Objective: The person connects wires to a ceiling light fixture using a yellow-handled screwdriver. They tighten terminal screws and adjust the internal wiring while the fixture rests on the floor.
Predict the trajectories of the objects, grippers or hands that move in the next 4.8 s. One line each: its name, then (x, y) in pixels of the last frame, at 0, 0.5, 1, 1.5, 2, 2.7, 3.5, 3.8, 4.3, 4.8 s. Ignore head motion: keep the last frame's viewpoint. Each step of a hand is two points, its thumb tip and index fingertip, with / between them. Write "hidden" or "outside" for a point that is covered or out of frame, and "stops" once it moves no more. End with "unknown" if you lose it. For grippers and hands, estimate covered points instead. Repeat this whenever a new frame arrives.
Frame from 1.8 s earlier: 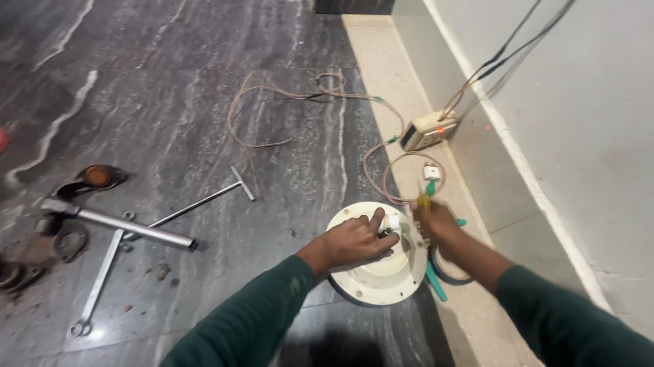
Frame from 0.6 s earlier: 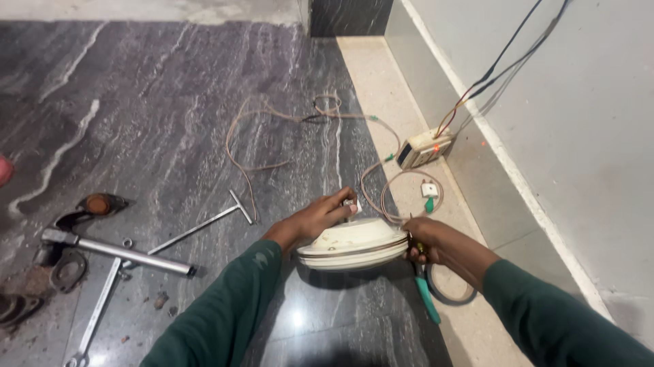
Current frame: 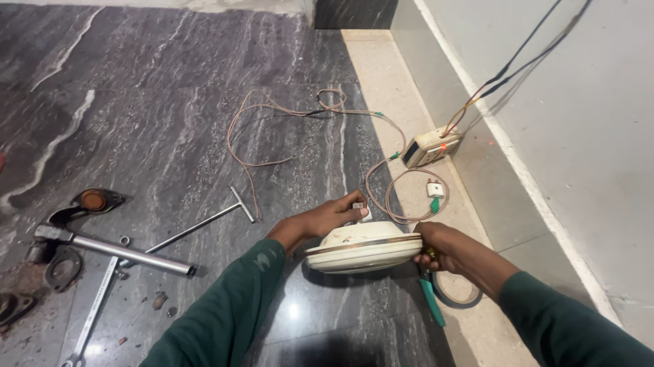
round cream ceiling fixture housing: (364, 248) (368, 248) (386, 245) (404, 242) (415, 241) (427, 239) (438, 230) (440, 228) stops
yellow-handled screwdriver: (429, 250) (435, 251) (438, 206) (435, 192) (444, 188) (467, 183) (474, 169) (477, 167) (473, 165) (460, 160)
left hand: (367, 209)/(367, 208) (374, 220)/(372, 211) (390, 216)/(392, 201) (409, 213)/(403, 201) (424, 209)/(414, 191) (434, 209)/(422, 195) (446, 200)/(435, 186) (448, 198)/(436, 185) (452, 196)/(440, 183) (445, 198)/(440, 168)
right hand: (416, 233)/(413, 247) (424, 230)/(421, 246) (437, 214)/(446, 215) (438, 197)/(444, 191) (446, 192)/(449, 184) (465, 182)/(470, 184) (472, 170)/(478, 173) (476, 167)/(480, 167) (474, 167)/(481, 162) (452, 148)/(474, 160)

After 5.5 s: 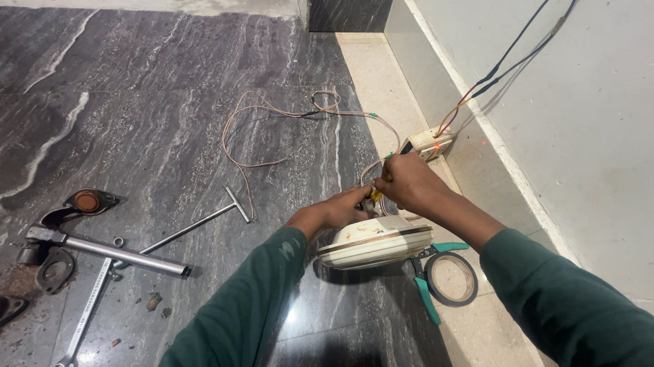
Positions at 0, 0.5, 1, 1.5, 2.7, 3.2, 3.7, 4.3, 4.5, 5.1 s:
yellow-handled screwdriver: (378, 191) (383, 189) (386, 190) (384, 189) (389, 187) (391, 188) (384, 188) (384, 191) stops
right hand: (375, 181)/(387, 180) (383, 177)/(394, 186) (387, 177)/(398, 188) (387, 173)/(399, 187) (394, 175)/(402, 191) (396, 174)/(404, 192) (383, 190)/(388, 185) (380, 180)/(389, 185) (381, 179)/(390, 186) (381, 184)/(399, 194)

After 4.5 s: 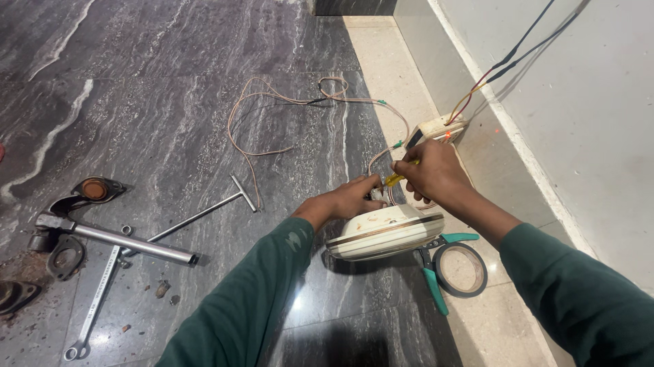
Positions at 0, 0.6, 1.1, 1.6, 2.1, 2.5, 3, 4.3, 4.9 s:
yellow-handled screwdriver: (396, 176) (395, 181) (388, 181) (383, 172) (384, 174) (382, 177) (383, 177) (369, 177) (380, 175)
left hand: (388, 207)/(381, 190) (385, 208)/(379, 190) (380, 207)/(376, 189) (378, 206)/(374, 185) (377, 205)/(372, 187) (377, 206)/(371, 190) (379, 206)/(373, 186) (374, 205)/(370, 182) (371, 205)/(368, 186)
right hand: (395, 165)/(403, 172) (394, 170)/(413, 181) (389, 171)/(403, 181) (381, 184)/(381, 171) (377, 177)/(377, 166) (379, 169)/(388, 170) (380, 165)/(392, 172) (370, 172)/(380, 163) (376, 176)/(381, 176)

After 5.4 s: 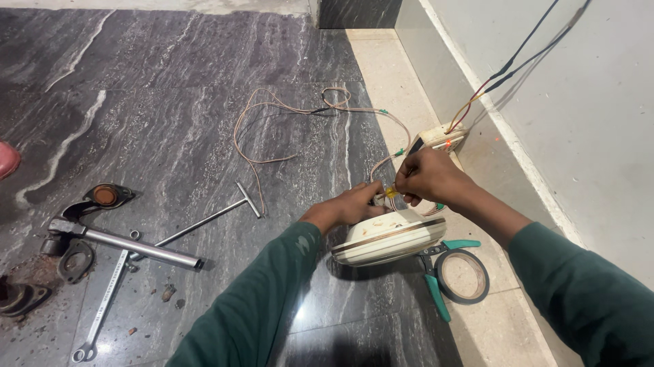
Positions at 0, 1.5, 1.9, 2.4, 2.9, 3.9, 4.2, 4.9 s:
right hand: (400, 186)/(400, 187) (386, 189)/(384, 179) (388, 191)/(385, 183) (384, 189)/(383, 179) (382, 185)/(382, 178) (379, 187)/(379, 179) (381, 190)/(380, 181) (379, 198)/(380, 173)

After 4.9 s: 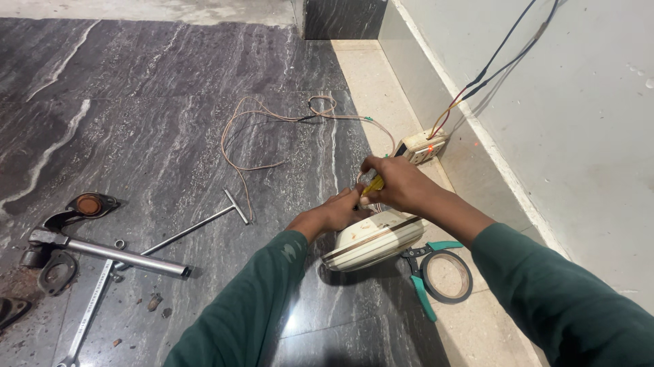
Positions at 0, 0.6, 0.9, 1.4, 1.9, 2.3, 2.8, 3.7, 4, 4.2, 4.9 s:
yellow-handled screwdriver: (372, 187) (373, 190) (400, 185) (436, 244) (435, 211) stops
left hand: (373, 215)/(370, 192) (372, 216)/(368, 188) (372, 217)/(367, 201) (373, 217)/(367, 201) (372, 217)/(362, 194) (366, 216)/(357, 196) (366, 222)/(365, 201) (364, 221)/(364, 204) (369, 217)/(365, 192) (369, 217)/(362, 195) (365, 215)/(367, 197)
right hand: (367, 198)/(367, 173) (373, 193)/(369, 188) (405, 179)/(411, 175) (425, 216)/(426, 209) (372, 211)/(370, 203) (369, 213)/(359, 193) (367, 214)/(366, 203) (369, 205)/(369, 204) (370, 206)/(371, 202) (372, 205)/(374, 204) (368, 209)/(370, 202)

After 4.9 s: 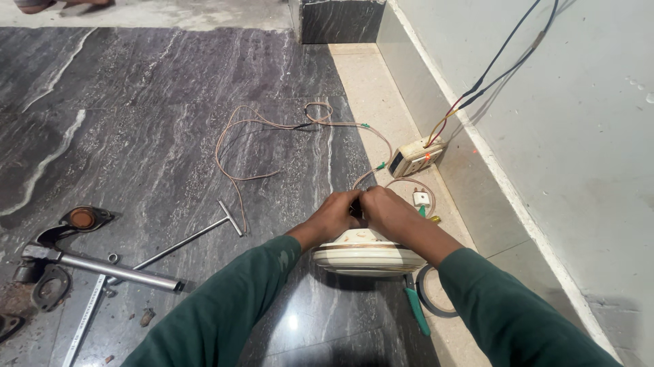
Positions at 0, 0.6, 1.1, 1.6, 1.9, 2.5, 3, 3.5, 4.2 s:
round cream ceiling fixture housing: (368, 252) (372, 252) (369, 252) (376, 252) (374, 250) (373, 250) (378, 248) (383, 248) (387, 251)
left hand: (362, 224)/(365, 205) (366, 219)/(365, 209) (363, 209)/(360, 206) (369, 215)/(370, 204) (370, 215)/(372, 203) (367, 215)/(366, 207) (374, 214)/(369, 207) stops
right hand: (366, 217)/(367, 210) (371, 213)/(370, 208) (371, 212)/(374, 207) (375, 214)/(379, 209) (376, 215)/(382, 208) (377, 216)/(380, 210) (381, 207)/(390, 203) (380, 196)/(387, 208) (383, 218)/(387, 213)

